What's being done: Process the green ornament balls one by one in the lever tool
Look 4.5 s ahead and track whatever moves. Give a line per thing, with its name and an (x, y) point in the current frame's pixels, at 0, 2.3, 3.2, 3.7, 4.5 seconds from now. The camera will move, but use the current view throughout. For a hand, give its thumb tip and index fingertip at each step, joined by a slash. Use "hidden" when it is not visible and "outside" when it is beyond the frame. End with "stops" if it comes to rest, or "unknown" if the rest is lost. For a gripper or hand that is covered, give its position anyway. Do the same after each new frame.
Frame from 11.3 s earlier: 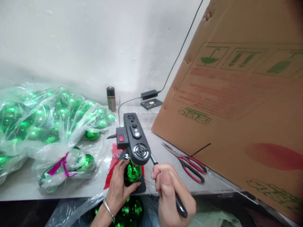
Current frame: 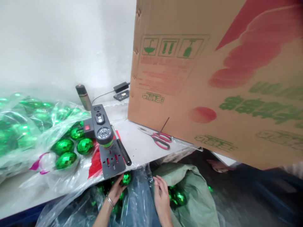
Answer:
green faceted ornament ball: (126, 178) (115, 159) (116, 160) stops
black lever press tool: (101, 124) (101, 124) (105, 126) stops
left hand: (122, 172)/(122, 170) (119, 162)/(107, 152) (120, 164)/(111, 152) stops

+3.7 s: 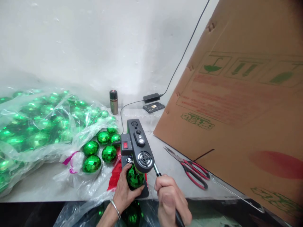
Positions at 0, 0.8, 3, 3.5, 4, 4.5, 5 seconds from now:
green faceted ornament ball: (109, 154) (109, 154) (109, 154) (112, 151) (115, 176) (131, 174) (135, 176)
left hand: (139, 185)/(130, 166) (140, 186)/(131, 166) (109, 213)/(115, 203) (115, 157)/(111, 142) (107, 169)/(117, 170) (134, 181)/(124, 163) (140, 183)/(130, 164)
right hand: (165, 190)/(156, 203) (163, 191)/(154, 202) (163, 185)/(157, 204) (164, 184)/(158, 205) (165, 174)/(161, 197) (166, 180)/(160, 199) (164, 183)/(158, 203)

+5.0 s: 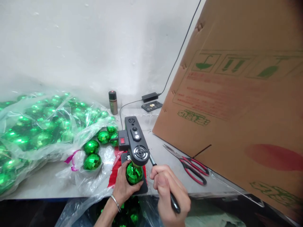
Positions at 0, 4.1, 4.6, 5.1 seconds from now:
green faceted ornament ball: (115, 139) hidden (116, 175) (133, 174)
right hand: (158, 174)/(152, 192) (159, 170)/(153, 190) (160, 165)/(154, 189) (160, 169)/(152, 188)

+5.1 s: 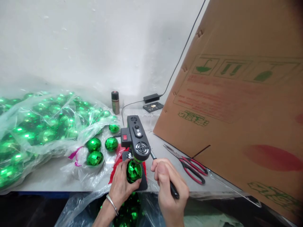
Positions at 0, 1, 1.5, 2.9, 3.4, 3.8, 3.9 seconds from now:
green faceted ornament ball: (112, 144) (112, 144) (112, 144) (112, 144) (112, 143) (115, 154) (114, 157)
left hand: (136, 178)/(130, 160) (140, 180)/(133, 160) (140, 180)/(133, 160) (141, 180)/(134, 159) (117, 156)/(115, 145) (117, 152)/(113, 144) (114, 153)/(112, 146)
right hand: (161, 163)/(153, 180) (161, 170)/(154, 189) (159, 176)/(151, 188) (162, 162)/(156, 184) (161, 167)/(153, 187) (161, 163)/(154, 182) (161, 162)/(154, 181)

